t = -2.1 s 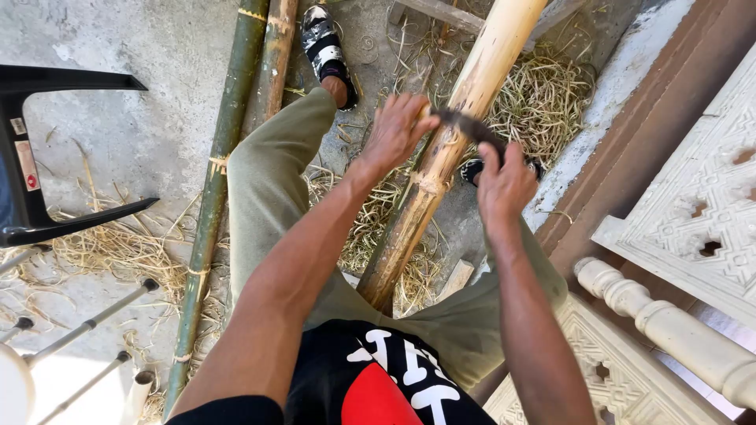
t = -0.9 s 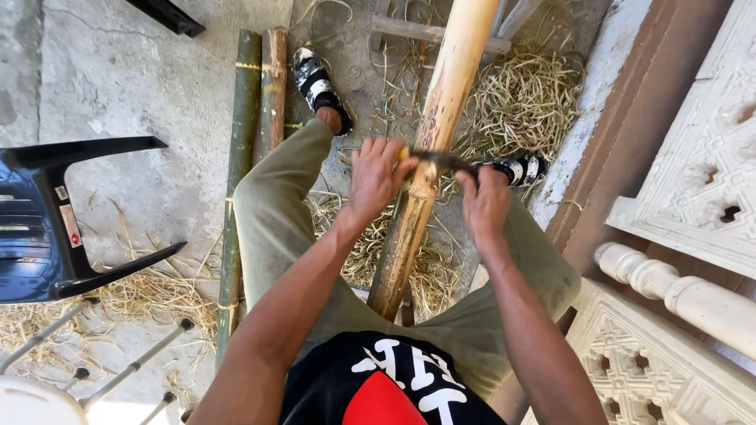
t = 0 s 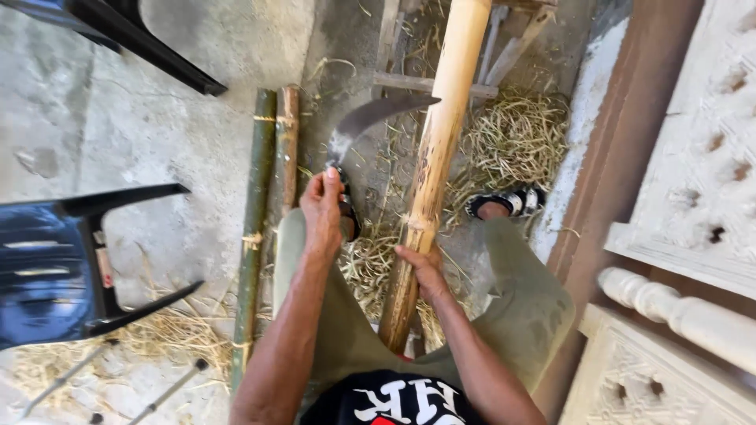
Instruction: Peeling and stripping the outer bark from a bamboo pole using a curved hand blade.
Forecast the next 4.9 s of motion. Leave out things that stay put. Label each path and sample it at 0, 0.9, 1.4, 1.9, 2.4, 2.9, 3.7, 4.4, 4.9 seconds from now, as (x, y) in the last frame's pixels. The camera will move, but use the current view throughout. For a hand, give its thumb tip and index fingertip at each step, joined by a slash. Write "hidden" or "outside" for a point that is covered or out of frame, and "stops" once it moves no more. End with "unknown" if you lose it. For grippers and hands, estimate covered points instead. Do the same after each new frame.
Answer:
curved sickle blade with yellow handle: (354, 123) (455, 68) (446, 119) (435, 186) (436, 165) (447, 113) (432, 252) (433, 234) (429, 222)
long partly peeled bamboo pole: (432, 175) (426, 191) stops
left hand: (332, 172)/(339, 176) (434, 75)/(421, 71) (431, 124)/(417, 119) (418, 193)/(405, 178) (417, 172)/(403, 165) (432, 117)/(418, 105) (410, 242)/(397, 236) (410, 233)/(403, 235) (407, 226)/(399, 212)
right hand: (397, 248)/(411, 234) (467, 72)/(477, 76) (460, 129)/(476, 138) (450, 197)/(469, 204) (452, 177)/(462, 184) (464, 123)/(483, 130) (450, 252)/(472, 262) (453, 248)/(456, 252) (454, 237)/(459, 249)

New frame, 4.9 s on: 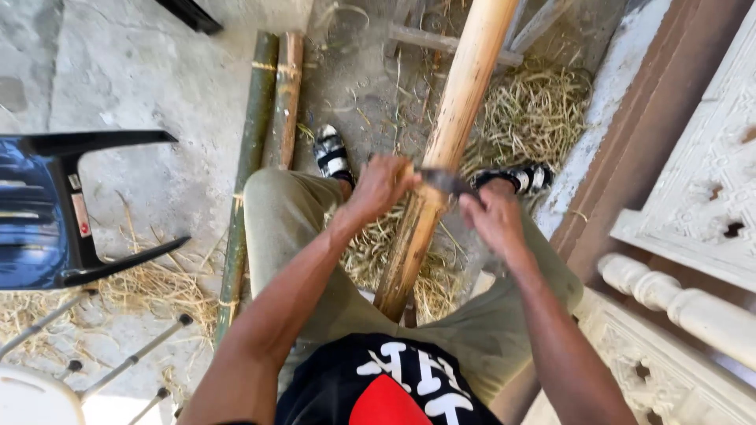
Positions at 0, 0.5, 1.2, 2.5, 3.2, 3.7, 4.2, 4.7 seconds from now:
curved sickle blade with yellow handle: (442, 179) (442, 183) (411, 210) (479, 43) (437, 211) (471, 76) (442, 185) (453, 134)
left hand: (419, 181)/(411, 167) (421, 180)/(407, 182) (389, 219)/(376, 213) (463, 49)/(442, 40) (417, 198)/(397, 198) (457, 79)/(437, 63) (429, 187)/(409, 176) (437, 140)/(419, 123)
right hand: (467, 197)/(470, 210) (462, 206)/(463, 213) (435, 219)/(439, 219) (492, 56)/(506, 63) (453, 214)/(460, 222) (476, 87)/(494, 90) (451, 196)/(472, 205) (463, 150)/(476, 158)

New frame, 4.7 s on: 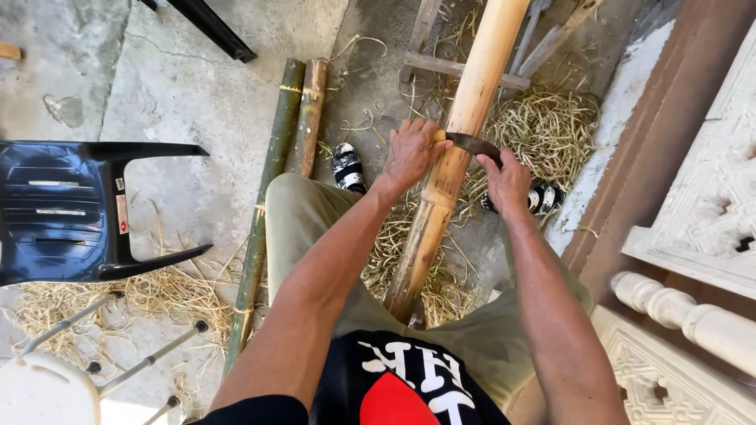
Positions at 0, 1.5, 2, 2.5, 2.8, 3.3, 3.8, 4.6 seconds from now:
curved sickle blade with yellow handle: (468, 142) (442, 211) (429, 238) (311, 151) (323, 154) (355, 148) (338, 140) (455, 154)
long partly peeled bamboo pole: (455, 156) (455, 156) (455, 156) (464, 150) (462, 150) (472, 162) (468, 159) (470, 134)
left hand: (453, 145)/(437, 130) (422, 207)/(406, 212) (394, 243)/(383, 243) (281, 207)/(283, 208) (301, 193)/(294, 195) (319, 194)/(310, 194) (309, 189)/(301, 198) (430, 156)/(414, 163)
right hand: (477, 158)/(490, 167) (455, 229)/(459, 233) (469, 247)/(472, 250) (407, 232)/(448, 230) (406, 225)/(449, 226) (424, 234)/(433, 224) (417, 229)/(444, 228) (506, 146)/(526, 133)

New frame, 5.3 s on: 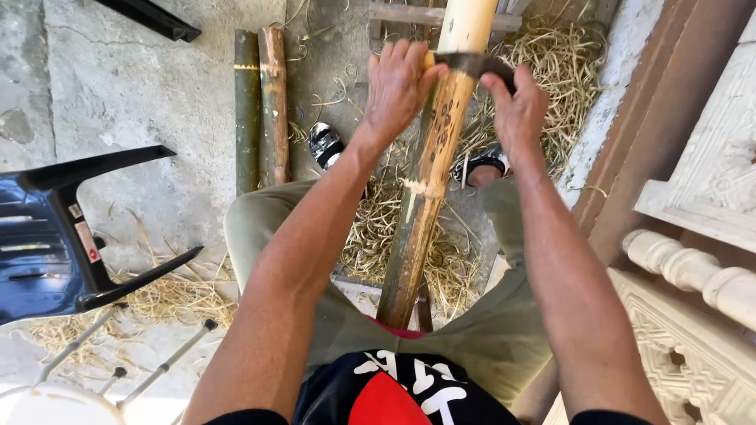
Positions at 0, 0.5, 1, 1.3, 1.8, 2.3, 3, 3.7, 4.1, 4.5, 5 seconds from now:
curved sickle blade with yellow handle: (463, 61) (436, 150) outside (451, 138) (472, 13) (456, 126) (473, 35) (438, 212) (478, 60) (470, 87) (439, 193)
left hand: (446, 70)/(425, 58) (419, 153)/(403, 146) unknown
right hand: (482, 75)/(497, 90) (458, 167)/(463, 174) outside (476, 151)/(476, 162) (490, 32)/(508, 45) (476, 139)/(487, 150) (491, 58)/(506, 69) (457, 221)/(465, 233) (494, 83)/(509, 98) (488, 106)/(513, 117) (458, 207)/(479, 217)

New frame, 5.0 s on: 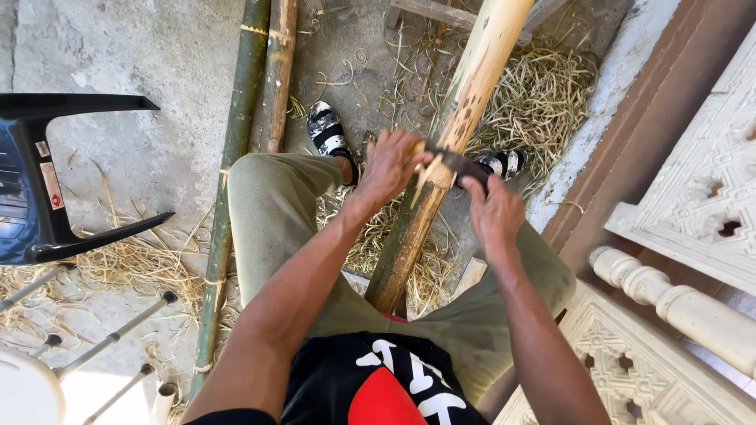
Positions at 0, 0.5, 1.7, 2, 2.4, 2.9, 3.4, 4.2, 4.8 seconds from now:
curved sickle blade with yellow handle: (452, 161) (488, 58) (432, 171) (501, 35) (456, 127) (436, 183) (444, 179) (441, 181) (441, 200)
left hand: (432, 158)/(421, 145) (469, 57)/(454, 48) (411, 167)/(401, 159) (481, 35)/(465, 24) (434, 127)/(425, 117) (415, 187)/(400, 184) (423, 190)/(407, 181) (417, 196)/(402, 188) (422, 207)/(405, 198)
right hand: (468, 175)/(484, 189) (503, 84)/(514, 100) (445, 193)/(454, 205) (517, 59)/(534, 71) (474, 142)/(488, 156) (450, 199)/(461, 206) (458, 196)/(470, 202) (454, 201)/(468, 209) (452, 208)/(468, 214)

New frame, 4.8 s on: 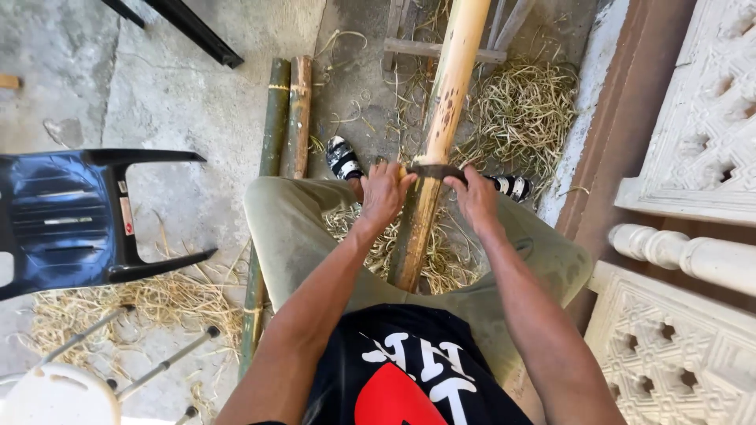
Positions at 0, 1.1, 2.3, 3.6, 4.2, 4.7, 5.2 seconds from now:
curved sickle blade with yellow handle: (432, 170) (443, 177) (429, 236) (435, 196) (441, 176) (438, 178) (422, 231)
left hand: (414, 176)/(399, 173) (432, 186)/(414, 179) (415, 234)/(406, 222) (422, 203)/(405, 196) (427, 183)/(412, 172) (423, 186)/(409, 178) (408, 232)/(394, 222)
right hand: (444, 176)/(461, 182) (450, 185)/(463, 189) (438, 244)/(444, 249) (450, 204)/(458, 212) (457, 184)/(465, 192) (455, 190)/(461, 196) (434, 244)/(443, 247)

